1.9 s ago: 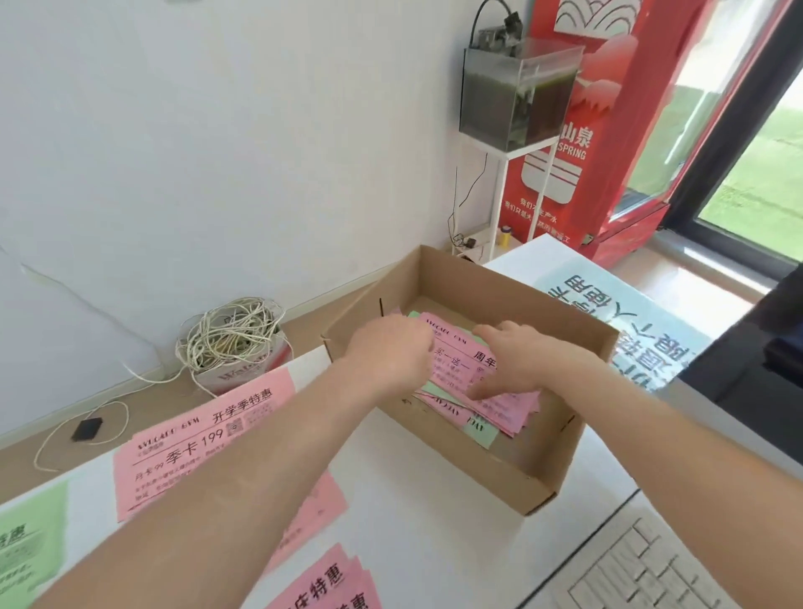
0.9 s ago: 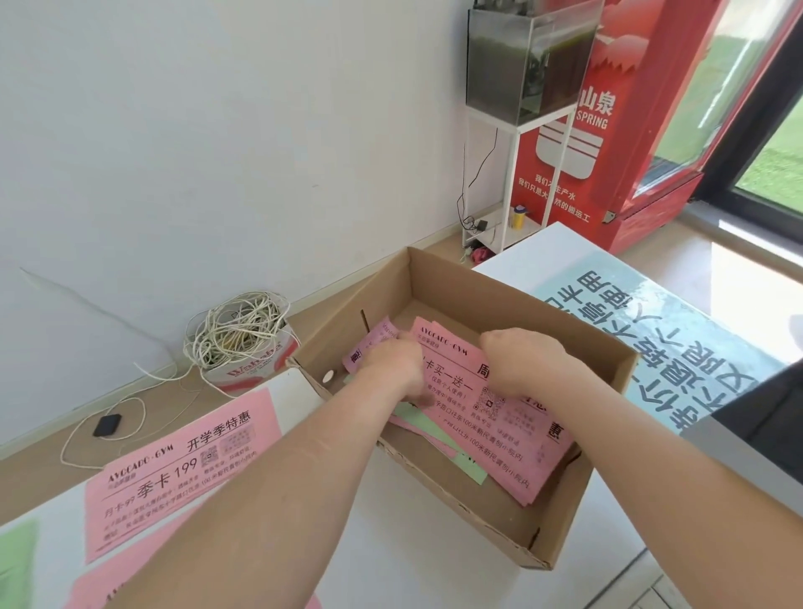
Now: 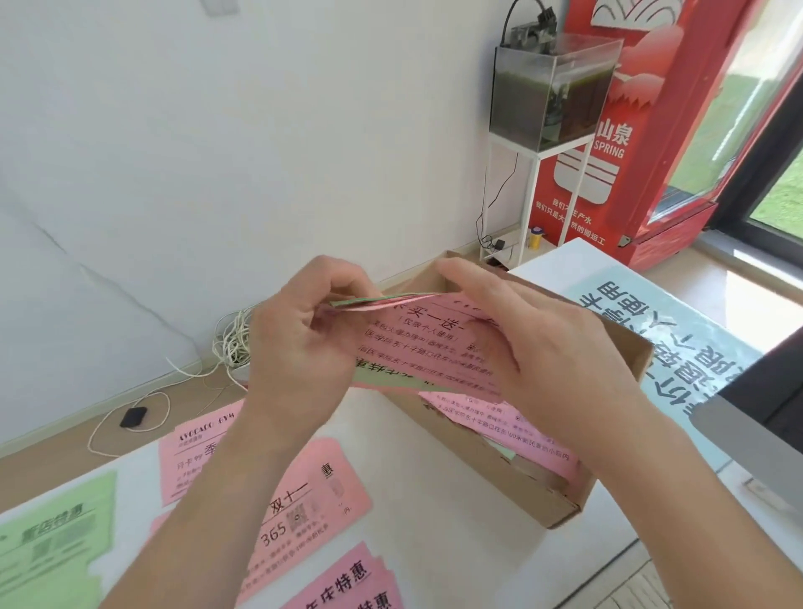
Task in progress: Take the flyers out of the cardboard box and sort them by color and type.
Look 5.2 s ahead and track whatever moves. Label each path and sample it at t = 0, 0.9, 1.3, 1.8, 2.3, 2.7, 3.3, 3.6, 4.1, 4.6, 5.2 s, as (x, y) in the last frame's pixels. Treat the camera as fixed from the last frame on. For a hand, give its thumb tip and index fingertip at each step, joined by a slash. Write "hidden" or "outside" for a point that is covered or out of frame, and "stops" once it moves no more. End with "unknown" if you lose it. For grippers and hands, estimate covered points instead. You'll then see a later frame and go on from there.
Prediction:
cardboard box: (546, 421) (546, 421) (546, 421) (503, 333) (505, 345) stops
bunch of pink anniversary flyers: (420, 342) (277, 606) outside (386, 502) (456, 477) (451, 478) (441, 466) (438, 434) (450, 465) (456, 472) (455, 481)
green 88 monthly-card flyers: (383, 374) outside outside outside (443, 555) (456, 558) (466, 558) stops
small stack of pink anniversary flyers: hidden hidden hidden outside outside stops
left hand: (363, 313)/(373, 301) (206, 601)/(193, 585) outside (304, 520)/(292, 476) (396, 460)/(398, 411) (434, 515)/(426, 452) (386, 455)/(410, 403) (400, 432)/(413, 415) (428, 490)/(451, 445) (456, 518)/(468, 459) (463, 467)/(457, 473)
right hand: (470, 328)/(441, 256) outside/(370, 547) (438, 560)/(450, 487) (515, 428)/(525, 377) (485, 545)/(484, 484) (512, 579)/(507, 539) (506, 544)/(519, 483) (522, 534)/(515, 509) (531, 554)/(518, 495) (523, 524)/(537, 467) (492, 518)/(476, 469)

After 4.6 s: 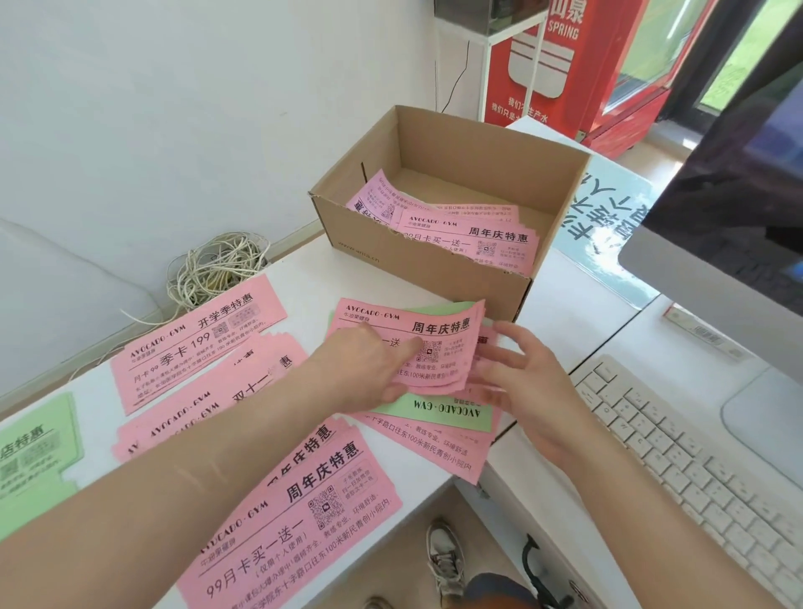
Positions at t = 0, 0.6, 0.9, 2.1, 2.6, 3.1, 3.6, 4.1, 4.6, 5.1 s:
bunch of pink anniversary flyers: (412, 342) (409, 344) (413, 348) (335, 443) outside (286, 520) (288, 528) stops
green 199 season-card flyer: hidden hidden hidden (405, 339) (405, 339) (405, 339) (405, 339) (400, 339) (406, 342) (412, 406)
left hand: (412, 377)/(421, 327) (414, 330)/(410, 338) (404, 331)/(394, 287) (381, 580)/(370, 457) outside outside/(277, 559) (290, 576)/(277, 525) (407, 393)/(410, 362) (415, 392)/(415, 362) (390, 389)/(387, 381)
right hand: (469, 364)/(482, 317) (440, 361)/(424, 323) (491, 344)/(486, 312) (313, 473)/(304, 427) (321, 497)/(297, 461) (366, 516)/(343, 481) (425, 389)/(412, 338) (463, 374)/(430, 329) (468, 362)/(452, 360) (438, 363)/(445, 308)

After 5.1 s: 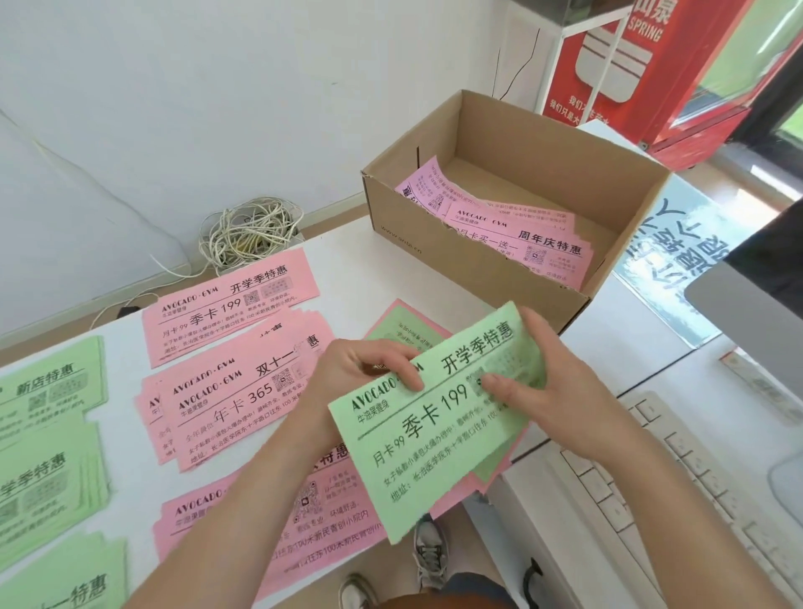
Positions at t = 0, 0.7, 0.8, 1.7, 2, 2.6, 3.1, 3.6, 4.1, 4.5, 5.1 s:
green 199 season-card flyer: (442, 414) (469, 432) (470, 426) (477, 398) (472, 377) (476, 385) (483, 398) (78, 441) outside (26, 595) (42, 582)
green 88 monthly-card flyers: (412, 333) (439, 369) (441, 369) (405, 329) (338, 347) (415, 391) (328, 391) outside outside outside outside
left hand: (422, 394)/(422, 386) (419, 393)/(437, 319) (418, 394)/(436, 320) (382, 304)/(377, 297) (306, 349)/(309, 336) (402, 384)/(388, 358) (231, 407)/(248, 392) outside outside outside outside
right hand: (476, 375)/(491, 316) (548, 378)/(530, 371) (554, 377)/(533, 369) (538, 352)/(539, 351) (522, 372)/(520, 352) (495, 397)/(492, 406) (406, 337)/(414, 345) (72, 423)/outside (57, 420)/outside (60, 496)/(31, 499) (91, 451)/(103, 450)

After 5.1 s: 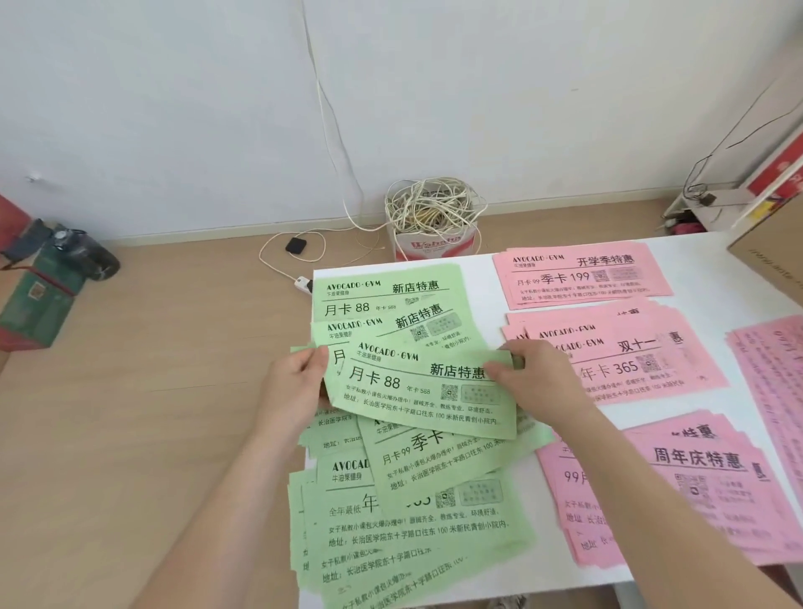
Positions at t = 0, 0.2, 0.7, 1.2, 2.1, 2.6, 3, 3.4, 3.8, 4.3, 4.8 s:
green 199 season-card flyer: (445, 458) (445, 458) (445, 458) (463, 427) (417, 402) (381, 383) (315, 330) (372, 369) (391, 375) (385, 369) (385, 369)
green 88 monthly-card flyers: (414, 377) (418, 383) (430, 383) (375, 280) (395, 294) stops
left hand: (328, 349)/(347, 360) (332, 351)/(343, 357) (366, 354)/(360, 346) (313, 286)/(313, 274) (334, 417)/(334, 388) (308, 390)/(298, 384) (250, 368)/(244, 367) (302, 388)/(285, 384) (320, 398)/(299, 363) (437, 520)/(457, 498) outside
right hand: (486, 364)/(488, 366) (487, 355)/(486, 355) (489, 359)/(488, 356) (534, 366)/(516, 349) (504, 368)/(502, 333) (462, 383)/(459, 353) (464, 473)/(468, 386) (458, 561)/(435, 448) (441, 558)/(425, 469) (618, 476)/(629, 407) outside

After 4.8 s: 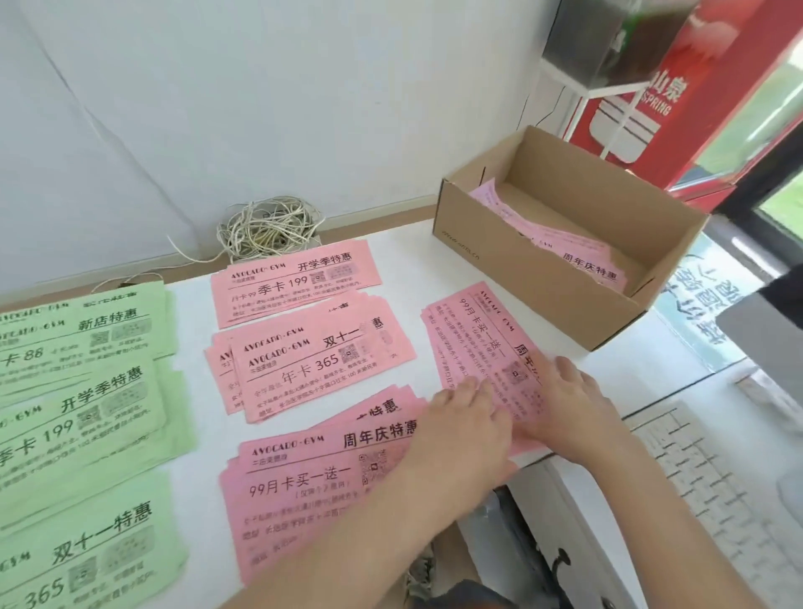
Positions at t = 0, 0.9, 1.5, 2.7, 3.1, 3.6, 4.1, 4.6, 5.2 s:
small stack of pink anniversary flyers: (487, 358) (487, 362) (512, 388) (433, 368) (347, 427) (344, 467) (339, 462) (347, 459) (364, 454)
left hand: (510, 451)/(497, 394) (487, 410)/(496, 406) (480, 427)/(501, 402) (368, 402)/(353, 363) (267, 462)/(253, 438) (236, 489)/(231, 500) (250, 477)/(243, 451) (334, 558)/(310, 431) (339, 496)/(327, 417)
right hand: (496, 419)/(528, 352) (557, 377)/(560, 362) (593, 381)/(583, 363) (580, 348)/(565, 360) (438, 384)/(413, 407) (408, 434)/(406, 415) (417, 411)/(410, 385) (374, 526)/(386, 402) (393, 501)/(406, 402)

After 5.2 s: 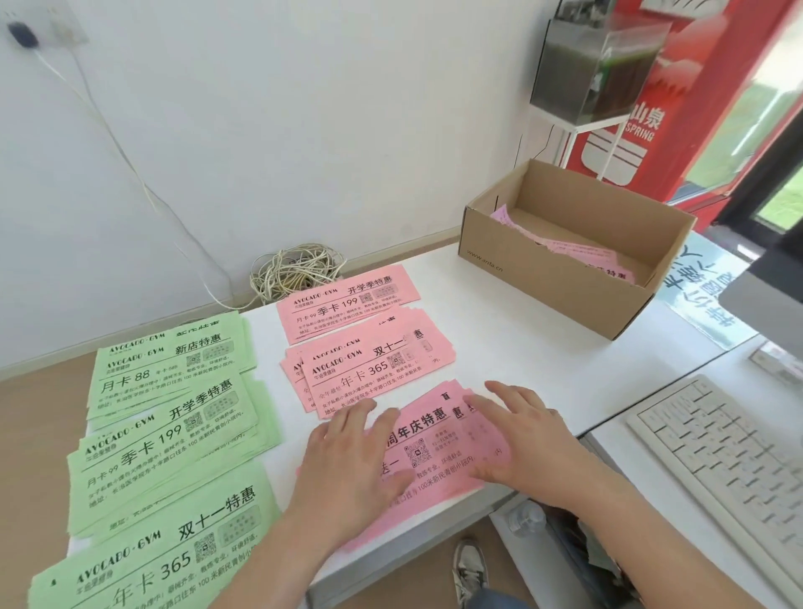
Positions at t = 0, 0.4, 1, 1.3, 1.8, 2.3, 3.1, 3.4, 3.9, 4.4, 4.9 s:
cardboard box: (572, 247) (572, 247) (572, 247) (572, 247) (572, 247) (572, 247) (582, 225) (590, 225) stops
mostly pink bunch of flyers: (565, 251) (565, 251) (559, 263) (557, 266) (560, 269) (558, 183) (545, 328) (582, 294) (530, 323) (535, 327) (536, 326)
left hand: (415, 463)/(396, 401) (501, 260)/(495, 259) (536, 254)/(529, 252) (534, 267)/(527, 250) (529, 252)/(532, 237) (495, 160)/(515, 167) (514, 273)/(530, 282) (501, 249)/(523, 252) (504, 308)/(520, 287) (526, 342)/(513, 315) (484, 348)/(525, 318)
right hand: (461, 464)/(460, 384) (599, 297)/(598, 264) (552, 279)/(546, 233) (547, 276)/(552, 238) (573, 238)/(563, 225) (602, 184)/(588, 139) (581, 305)/(572, 264) (604, 278)/(576, 245) (545, 358)/(545, 312) (574, 365)/(580, 336) (578, 368)/(582, 320)

